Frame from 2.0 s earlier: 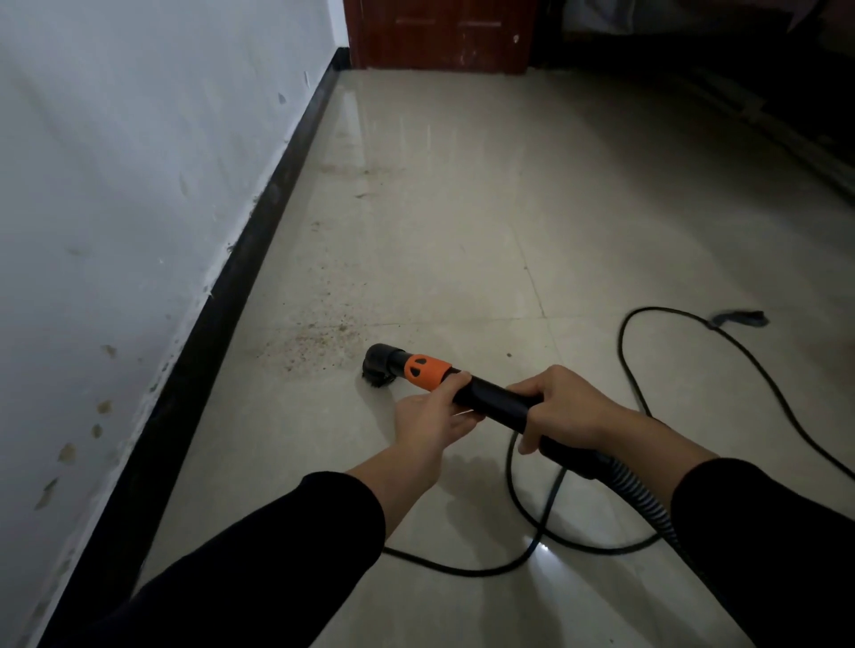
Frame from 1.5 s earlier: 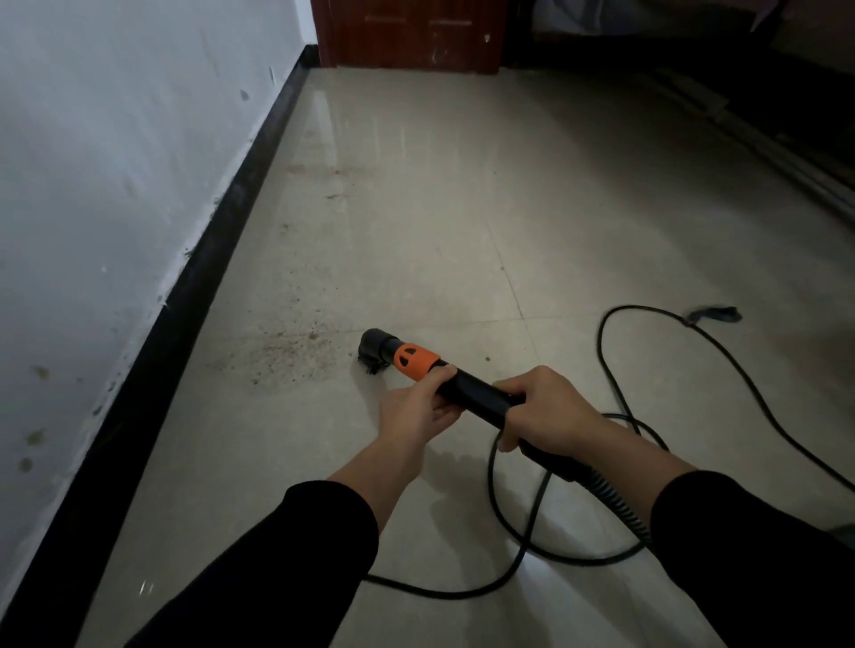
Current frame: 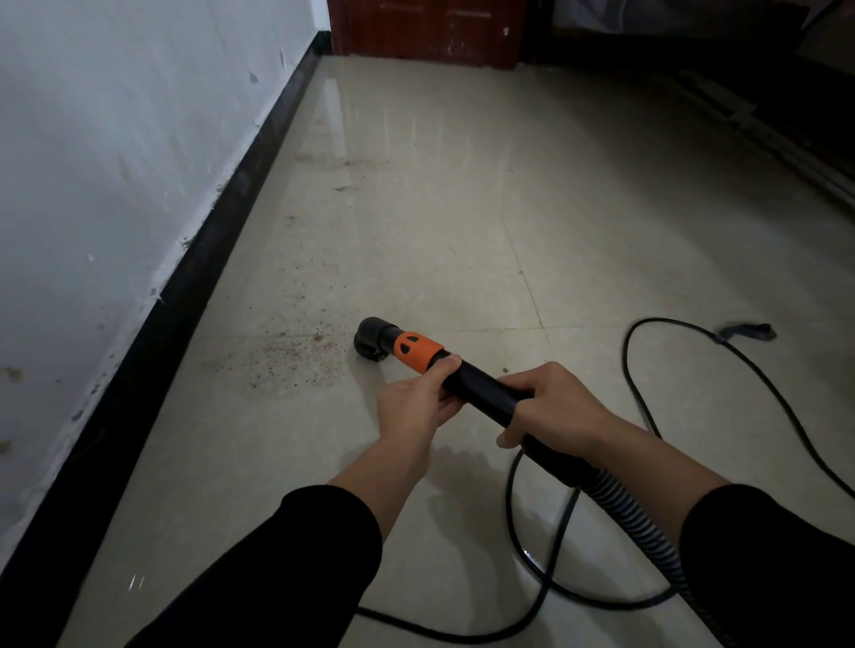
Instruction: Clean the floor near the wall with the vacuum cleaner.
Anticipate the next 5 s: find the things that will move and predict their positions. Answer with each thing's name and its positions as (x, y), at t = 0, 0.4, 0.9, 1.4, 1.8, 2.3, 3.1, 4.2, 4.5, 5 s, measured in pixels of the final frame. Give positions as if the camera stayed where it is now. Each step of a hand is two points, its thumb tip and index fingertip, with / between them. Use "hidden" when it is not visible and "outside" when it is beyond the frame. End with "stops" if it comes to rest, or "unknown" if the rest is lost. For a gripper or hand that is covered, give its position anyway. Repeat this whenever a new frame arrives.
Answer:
black and orange vacuum wand with hose: (473, 383) (464, 394) (449, 399) (416, 401) (393, 401) (372, 406) (325, 401) (276, 389) (274, 385) (289, 387)
left hand: (459, 360)/(453, 376) (450, 369)/(444, 384) (434, 376)/(430, 391) (401, 379)/(397, 394) (378, 380)/(374, 396) (356, 384)/(351, 401) (309, 380)/(305, 395) (258, 366)/(255, 378) (255, 361)/(250, 373) (271, 362)/(267, 373)
right hand: (507, 437)/(482, 411) (504, 444)/(472, 419) (487, 452)/(459, 424) (459, 455)/(426, 424) (432, 454)/(395, 421) (410, 456)/(372, 424) (364, 449)/(328, 422) (300, 437)/(281, 411) (293, 430)/(277, 404) (308, 431)/(293, 405)

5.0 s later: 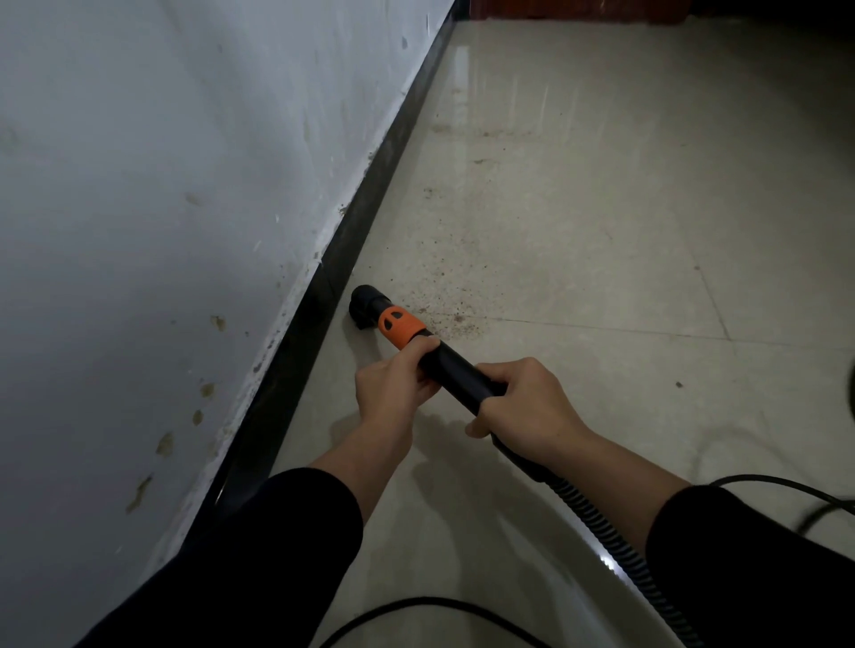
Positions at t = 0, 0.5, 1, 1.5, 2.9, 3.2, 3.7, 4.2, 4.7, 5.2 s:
black and orange vacuum wand with hose: (453, 371) (479, 390) (516, 395) (571, 398) (692, 346) (751, 342) (756, 317) (666, 291) (688, 286) (720, 275)
left hand: (436, 342)/(430, 353) (464, 361)/(458, 372) (501, 366)/(494, 378) (556, 368)/(546, 379) (676, 316)/(663, 326) (735, 309)/(727, 324) (731, 294)/(719, 311) (655, 269)/(630, 290) (677, 260)/(664, 279) (720, 258)/(712, 267)
right hand: (473, 424)/(457, 392) (510, 447)/(489, 415) (551, 456)/(527, 420) (604, 465)/(583, 428) (720, 406)/(703, 378) (782, 400)/(762, 373) (790, 378)/(786, 340) (703, 335)/(683, 311) (712, 330)/(698, 307) (726, 315)/(725, 297)

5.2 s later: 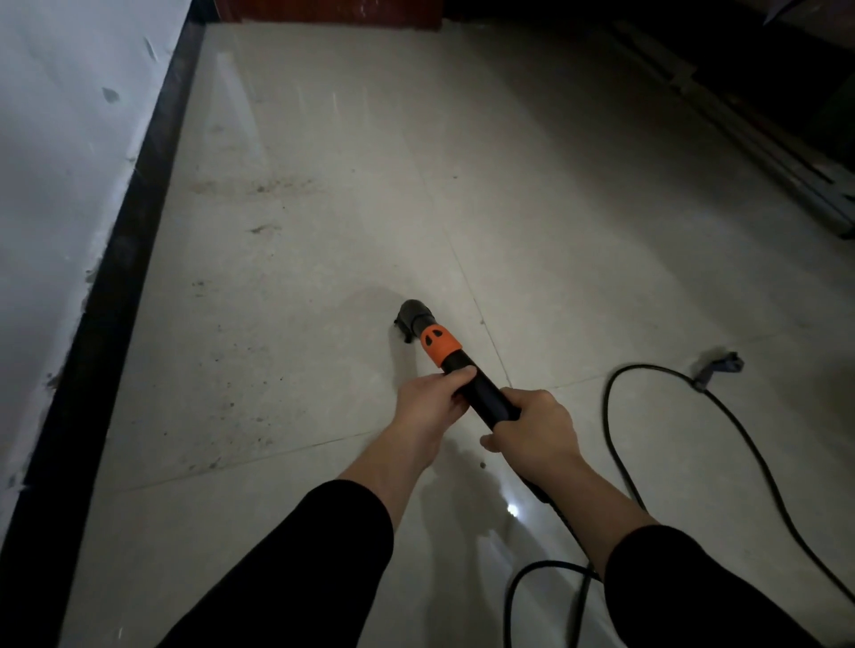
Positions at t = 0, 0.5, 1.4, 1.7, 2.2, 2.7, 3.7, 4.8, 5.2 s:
black and orange vacuum wand with hose: (477, 390) (473, 362) (426, 419) (413, 440) (390, 452) (370, 465) (311, 470) (217, 471) (213, 468)
left hand: (475, 372)/(471, 381) (471, 345)/(468, 350) (417, 401)/(413, 414) (403, 419)/(395, 434) (380, 436)/(370, 447) (357, 444)/(346, 457) (299, 451)/(294, 460) (200, 449)/(198, 458) (201, 446)/(200, 455)
right hand: (488, 435)/(485, 413) (474, 402)/(480, 386) (445, 467)/(437, 443) (438, 488)/(426, 465) (425, 504)/(401, 477) (407, 513)/(374, 486) (349, 513)/(313, 490) (237, 518)/(223, 485) (228, 515)/(218, 480)

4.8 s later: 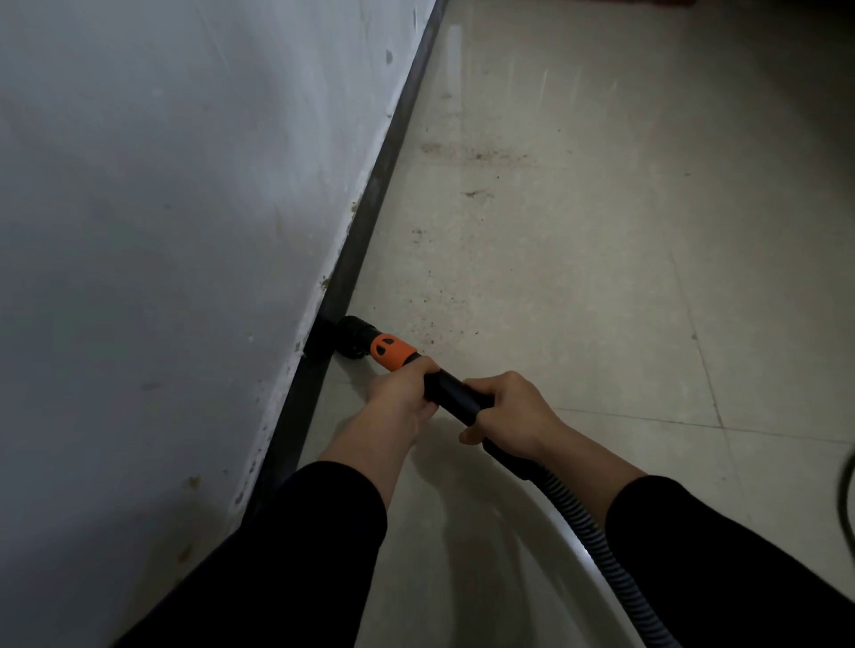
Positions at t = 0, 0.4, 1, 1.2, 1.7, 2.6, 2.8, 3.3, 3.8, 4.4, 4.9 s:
black and orange vacuum wand with hose: (448, 391) (442, 388) (490, 398) (510, 402) (548, 408) (586, 380) (601, 374) (611, 348) (606, 325) (590, 324) (572, 337)
left hand: (440, 369)/(426, 376) (437, 367)/(425, 374) (484, 376)/(467, 385) (503, 380)/(483, 389) (540, 385)/(518, 393) (584, 360)/(566, 371) (599, 354)/(583, 364) (607, 329)/(597, 338) (603, 306)/(597, 309) (585, 303)/(576, 312) (568, 318)/(556, 326)
right hand: (464, 436)/(452, 405) (454, 431)/(447, 400) (508, 445)/(501, 417) (529, 450)/(519, 423) (570, 458)/(560, 433) (605, 427)/(601, 401) (618, 420)/(615, 396) (619, 392)/(619, 371) (608, 362)/(608, 343) (594, 363)/(591, 341) (581, 377)/(578, 358)

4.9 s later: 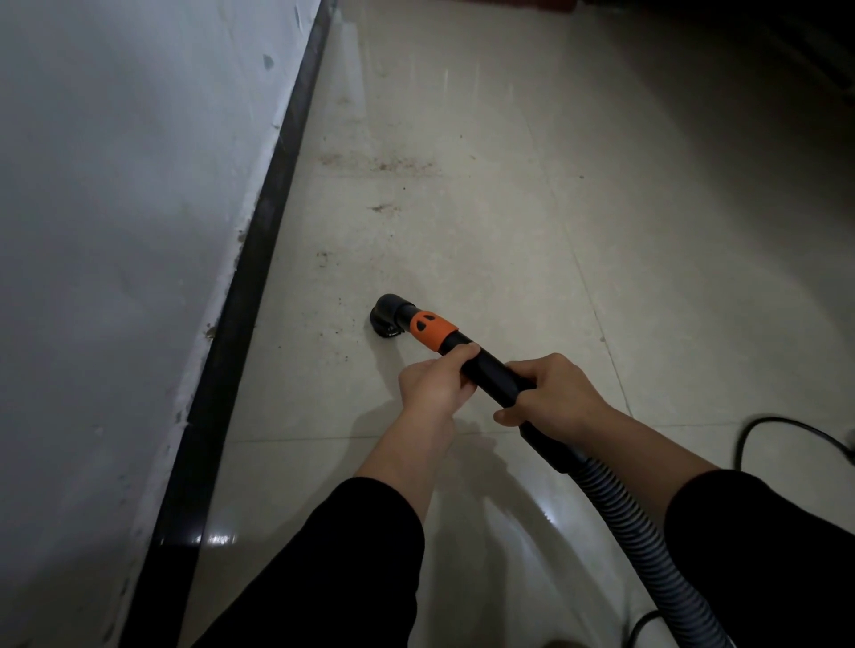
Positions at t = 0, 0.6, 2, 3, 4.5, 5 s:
black and orange vacuum wand with hose: (485, 371) (461, 380) (376, 381) (344, 363) (439, 360) (471, 333)
left hand: (479, 351)/(468, 360) (456, 361)/(446, 370) (367, 362)/(358, 374) (331, 342)/(323, 345) (430, 340)/(423, 344) (461, 316)/(456, 322)
right hand: (498, 414)/(493, 393) (480, 429)/(474, 405) (393, 426)/(385, 400) (354, 401)/(348, 373) (452, 402)/(449, 382) (483, 371)/(481, 352)

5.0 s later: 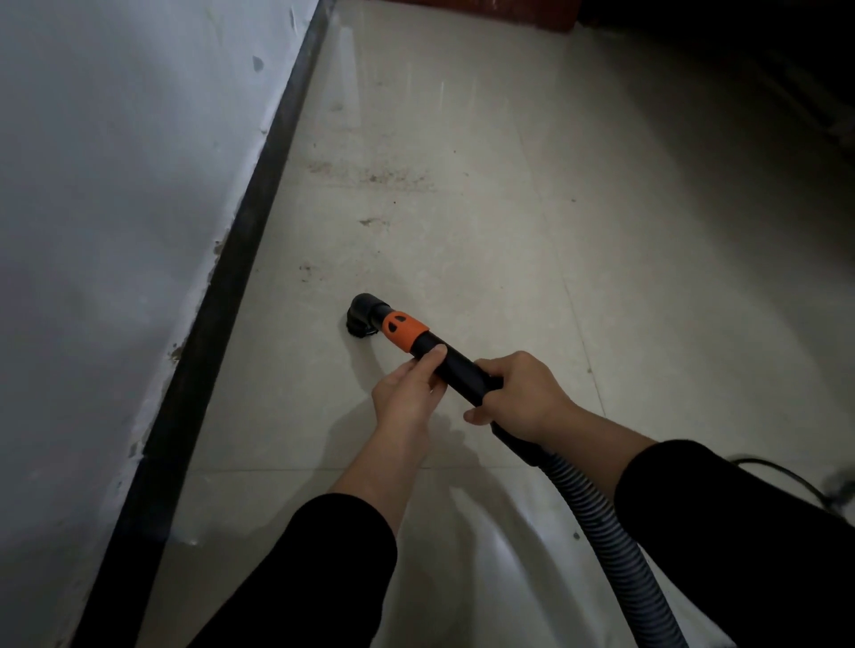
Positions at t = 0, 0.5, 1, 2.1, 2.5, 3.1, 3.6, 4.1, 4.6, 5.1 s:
black and orange vacuum wand with hose: (456, 369) (511, 342) (591, 346) (646, 327) (663, 336) (586, 308) (542, 302) (487, 296) (460, 301) (427, 303)
left hand: (445, 350)/(440, 356) (502, 324)/(497, 328) (583, 331)/(581, 337) (642, 313)/(633, 319) (663, 323)/(650, 331) (583, 294)/(571, 302) (537, 287)/(526, 295) (482, 284)/(472, 291) (454, 289)/(446, 296) (421, 289)/(413, 297)
right hand: (466, 411)/(465, 390) (524, 382)/(518, 361) (614, 394)/(605, 370) (653, 368)/(655, 351) (677, 381)/(671, 358) (606, 347)/(597, 327) (559, 340)/(547, 317) (505, 335)/(495, 314) (483, 339)/(467, 318) (451, 340)/(436, 321)

